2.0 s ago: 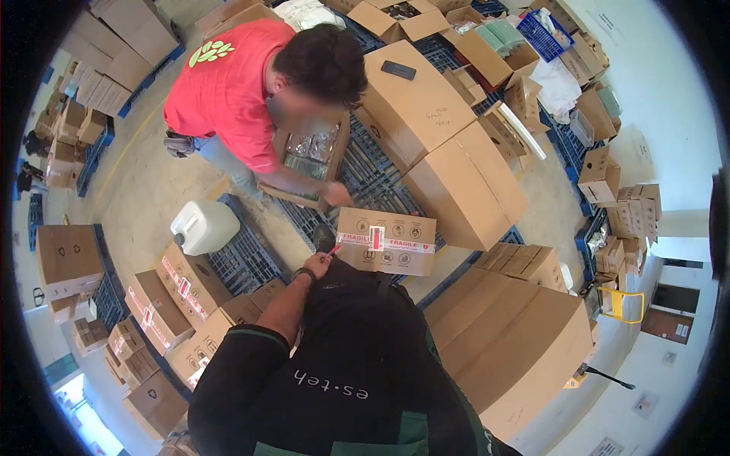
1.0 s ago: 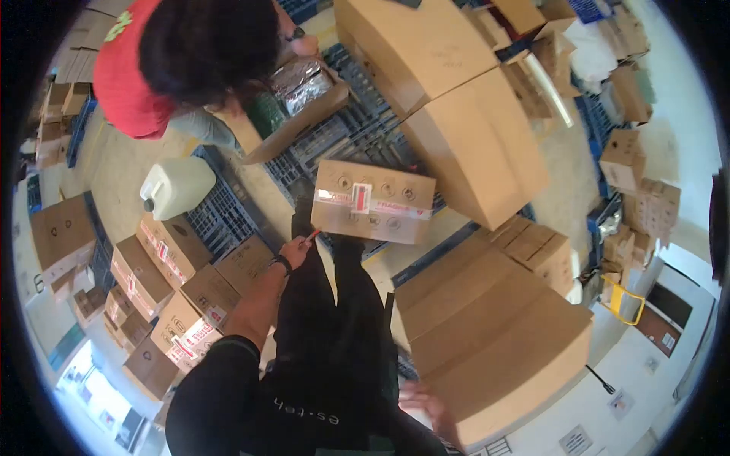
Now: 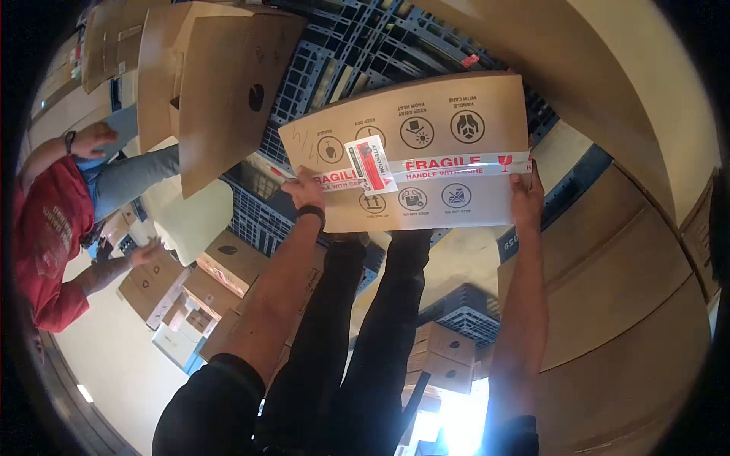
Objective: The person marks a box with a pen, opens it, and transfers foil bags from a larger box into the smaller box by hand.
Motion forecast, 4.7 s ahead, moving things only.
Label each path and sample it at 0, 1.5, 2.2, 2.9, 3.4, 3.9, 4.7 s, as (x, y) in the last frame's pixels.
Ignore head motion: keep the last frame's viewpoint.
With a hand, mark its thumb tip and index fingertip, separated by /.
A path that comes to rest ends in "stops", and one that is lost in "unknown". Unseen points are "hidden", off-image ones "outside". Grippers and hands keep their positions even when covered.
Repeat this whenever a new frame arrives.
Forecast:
small cardboard box with fragile tape: (408, 157) (372, 170) (287, 190) (206, 215) (205, 222) (195, 228) (208, 206)
red pen: (289, 176) hidden (247, 126) (197, 162) (200, 161) (212, 199) (340, 57)
left hand: (300, 165)/(296, 179) (278, 166)/(286, 160) (249, 131)/(266, 128) (195, 173)/(192, 160) (197, 177)/(191, 159) (209, 187)/(183, 162) (196, 171)/(194, 151)
right hand: (511, 175)/(526, 158) (483, 141)/(468, 137) (389, 258)/(425, 260) (330, 369)/(345, 352) (299, 357)/(311, 338) (218, 194)/(210, 161) (314, 51)/(343, 44)

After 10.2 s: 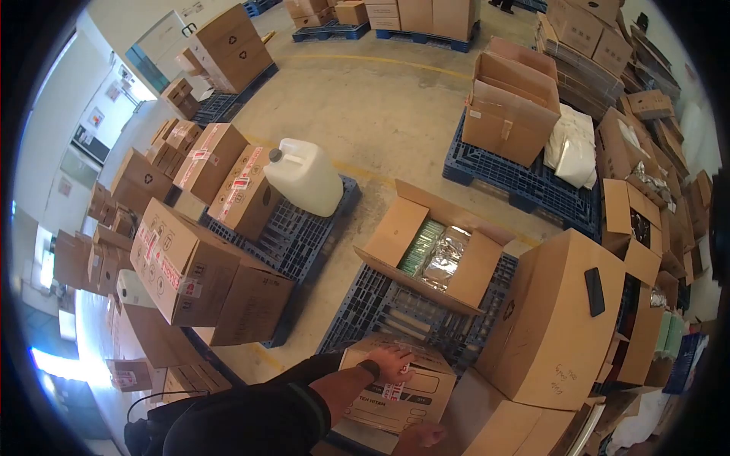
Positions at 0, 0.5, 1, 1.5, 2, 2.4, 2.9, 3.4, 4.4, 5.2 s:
left hand: (411, 374)/(412, 358) (411, 374)/(412, 359) (410, 374)/(413, 358) (418, 373)/(412, 358) (419, 368)/(414, 358) stops

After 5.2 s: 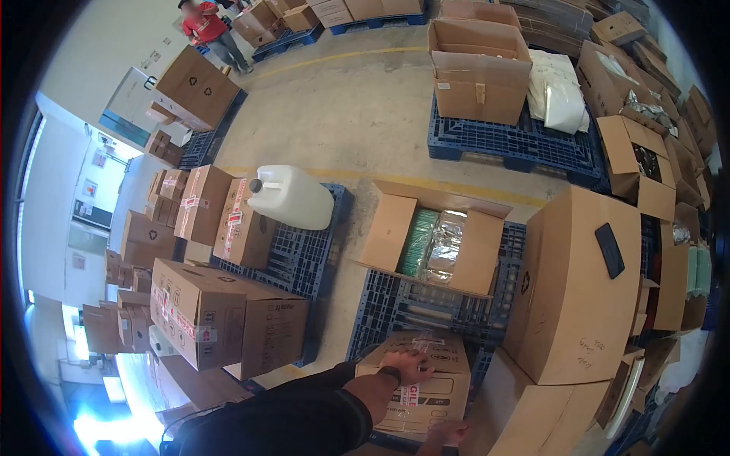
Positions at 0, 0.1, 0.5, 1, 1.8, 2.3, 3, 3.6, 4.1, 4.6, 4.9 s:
small cardboard box with fragile tape: (415, 386) (417, 385) (417, 379) (417, 373) (418, 363) (424, 348) (419, 340) (418, 385) (414, 374) stops
red pen: hidden hidden hidden hidden hidden hidden hidden (425, 443) (430, 380) (427, 369) (422, 370)
left hand: (432, 372)/(423, 360) (432, 372)/(423, 359) (431, 371)/(425, 356) (434, 361)/(428, 347) (433, 317)/(423, 317) (437, 304)/(428, 300) (418, 331)/(421, 311) (422, 342)/(428, 342) (401, 345)/(405, 338) stops
right hand: (467, 423)/(464, 421) (468, 424)/(466, 420) (464, 416)/(462, 416) (468, 404)/(466, 405) (480, 391)/(477, 387) (445, 405)/(444, 400) (437, 387)/(437, 379) (429, 440)/(429, 443) (423, 373)/(427, 367) (420, 360)/(423, 359) (415, 367)/(412, 365)

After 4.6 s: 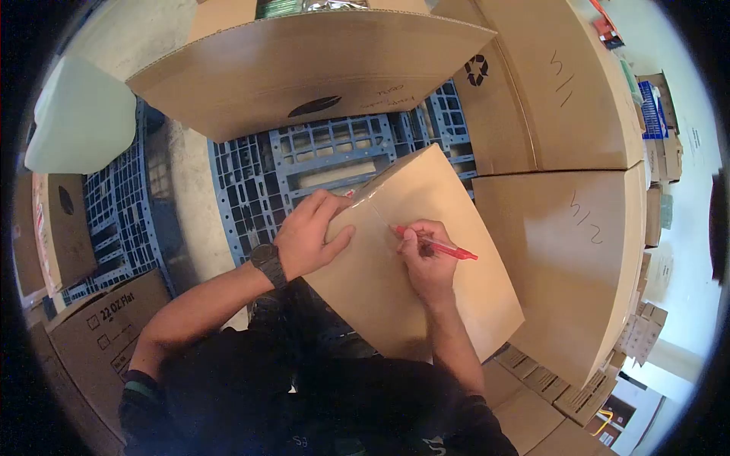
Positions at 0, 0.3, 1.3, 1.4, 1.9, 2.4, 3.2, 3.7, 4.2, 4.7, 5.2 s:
small cardboard box with fragile tape: (411, 260) (405, 268) (441, 263) (443, 262) (452, 277) (449, 288) (438, 274) (424, 279) (412, 275) (413, 284) (449, 288)
red pen: (435, 243) (441, 245) (449, 264) (449, 263) (428, 262) (456, 281) (468, 310) (475, 311) (483, 327) (489, 340) (495, 352)
left hand: (348, 229)/(347, 204) (352, 234)/(351, 205) (373, 254)/(399, 230) (374, 253)/(400, 229) (377, 257)/(401, 234) (376, 273)/(395, 236) (378, 269)/(397, 231) (372, 276)/(393, 235) (368, 274)/(390, 240) (366, 276)/(389, 241) (375, 278)/(398, 247)
right hand: (407, 234)/(412, 228) (420, 248)/(405, 251) (424, 248)/(429, 250) (426, 247)/(431, 249) (413, 248)/(423, 252) (427, 265)/(432, 260) (442, 286)/(447, 283) (446, 289)/(450, 290) (452, 297)/(457, 295) (468, 312)/(470, 317) (478, 335)/(483, 336)

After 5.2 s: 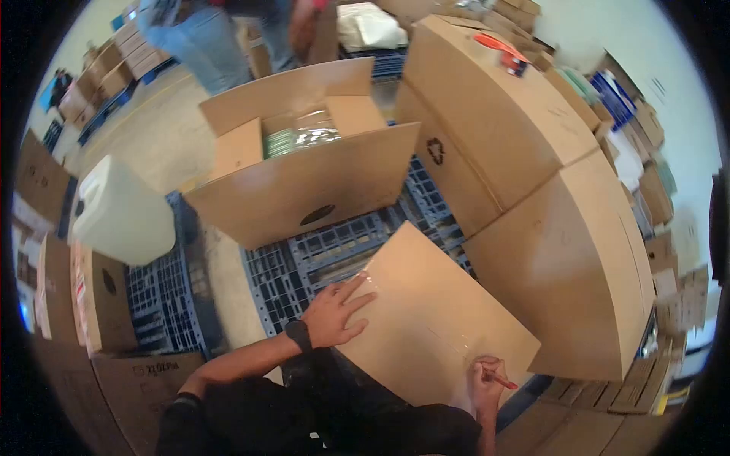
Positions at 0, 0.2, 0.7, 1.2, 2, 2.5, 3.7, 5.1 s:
small cardboard box with fragile tape: (424, 323) (438, 325) (448, 333) (450, 340) (454, 336) (445, 334) (431, 333) (427, 351)
red pen: (497, 377) (504, 384) (519, 392) (531, 402) (465, 300) (469, 300) (469, 301) (434, 330)
left hand: (365, 324)/(376, 298) (364, 322)/(375, 295) (366, 323)/(377, 296) (369, 321)/(375, 294) (402, 342)/(421, 320) (454, 366)/(459, 338) (468, 405)/(468, 393) (382, 382)/(380, 374)
right hand: (476, 366)/(482, 366) (484, 370)/(490, 372) (498, 381)/(503, 382) (516, 390)/(520, 394) (455, 299)/(465, 296) (460, 292)/(469, 289) (464, 291)/(466, 290) (439, 328)/(442, 319)

